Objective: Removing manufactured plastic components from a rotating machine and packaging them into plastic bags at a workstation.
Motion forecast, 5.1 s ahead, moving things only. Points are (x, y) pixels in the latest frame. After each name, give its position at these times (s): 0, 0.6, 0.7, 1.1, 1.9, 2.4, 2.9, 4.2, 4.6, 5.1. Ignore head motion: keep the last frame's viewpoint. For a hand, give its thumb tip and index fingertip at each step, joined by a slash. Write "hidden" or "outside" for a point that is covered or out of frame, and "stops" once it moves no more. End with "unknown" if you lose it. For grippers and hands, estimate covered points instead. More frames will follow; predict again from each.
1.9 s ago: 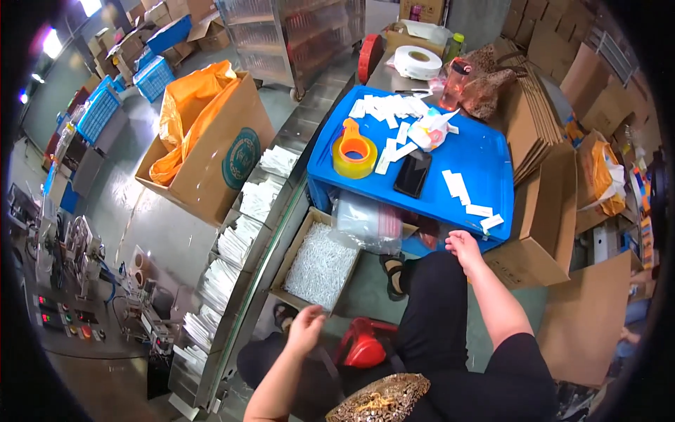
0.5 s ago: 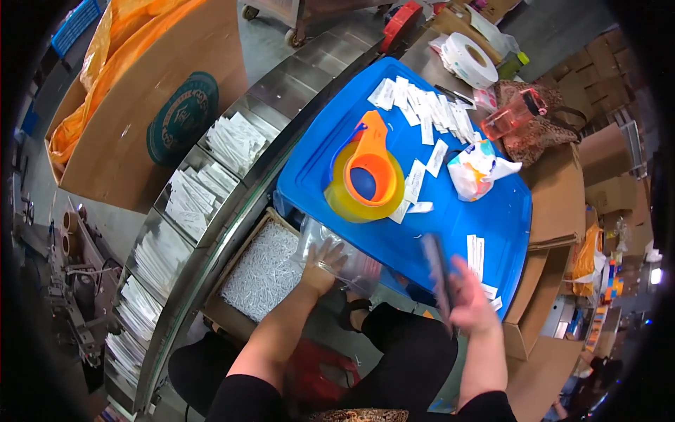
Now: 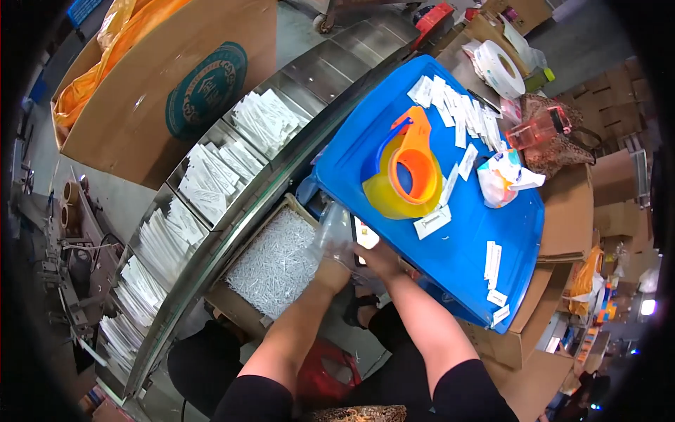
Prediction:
black smartphone: (366, 231) (346, 226) stops
clear zip bag with red seal: (337, 237) (334, 248) (330, 250) (309, 362) (261, 335) (251, 328) (253, 332) (260, 300) (272, 297) (270, 304)
left hand: (349, 261)/(352, 249) (346, 265)/(348, 263) (334, 264)/(336, 264) (233, 382)/(237, 381) (250, 317)/(245, 332) (257, 314)/(254, 326) (259, 313)/(257, 327) (271, 304)/(271, 305) (276, 302)/(277, 308) (274, 303)/(270, 310)
right hand: (350, 255)/(368, 225) (360, 246)/(376, 219) (356, 243)/(374, 217) (358, 240)/(375, 215) (349, 247)/(364, 221) (334, 240)/(364, 218) (327, 237)/(344, 213) (344, 281)/(356, 258) (344, 275)/(357, 253) (335, 275)/(339, 253)

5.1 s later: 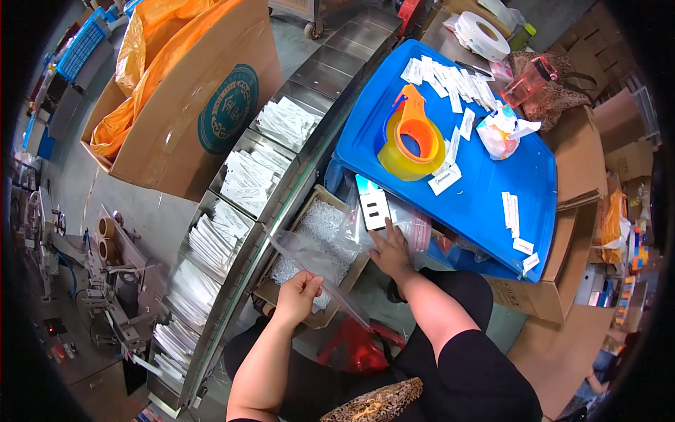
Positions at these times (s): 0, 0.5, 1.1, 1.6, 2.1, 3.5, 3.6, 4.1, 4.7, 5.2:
right hand: (372, 252)/(372, 231) (368, 251)/(369, 231) (379, 245)/(386, 226) (367, 243)/(373, 220) (354, 218)/(368, 194) (359, 208)/(376, 185) (362, 208)/(379, 187) (391, 216)/(405, 196) (378, 219)/(395, 194) (380, 214)/(399, 196)

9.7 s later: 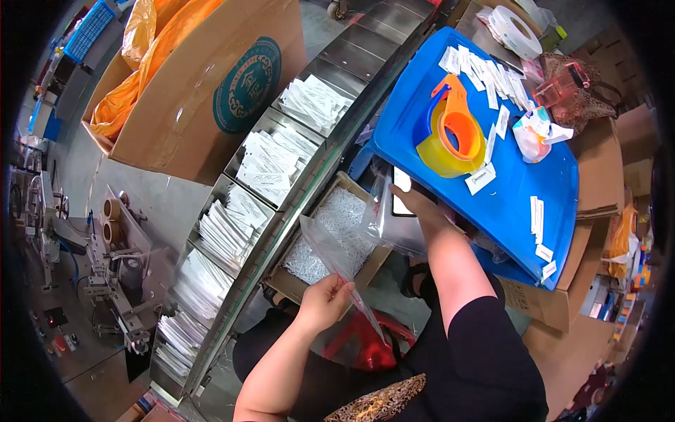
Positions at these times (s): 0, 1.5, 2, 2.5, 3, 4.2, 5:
right hand: (391, 188)/(412, 164) (408, 212)/(424, 188) (404, 216)/(420, 190) unknown

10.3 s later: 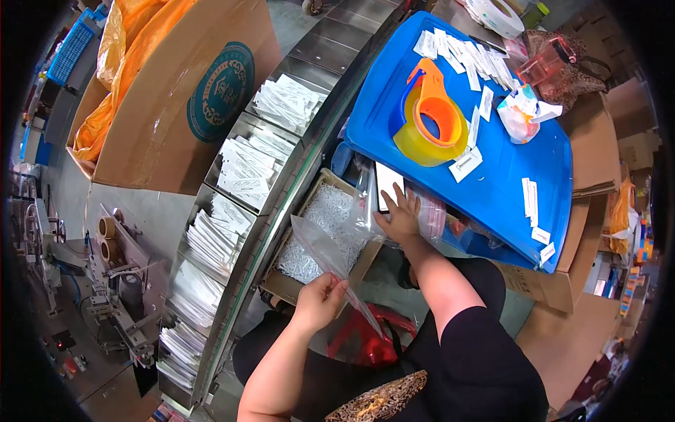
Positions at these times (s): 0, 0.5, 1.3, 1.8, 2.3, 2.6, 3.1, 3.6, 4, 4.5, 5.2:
right hand: (377, 216)/(384, 193) (377, 215)/(384, 191) (386, 208)/(399, 189) (387, 207)/(402, 187) (384, 209)/(396, 187) (385, 208)/(399, 188) (384, 209)/(397, 192) (408, 202)/(413, 191) (408, 205)/(410, 191) (405, 208)/(409, 192) (402, 207)/(407, 192)

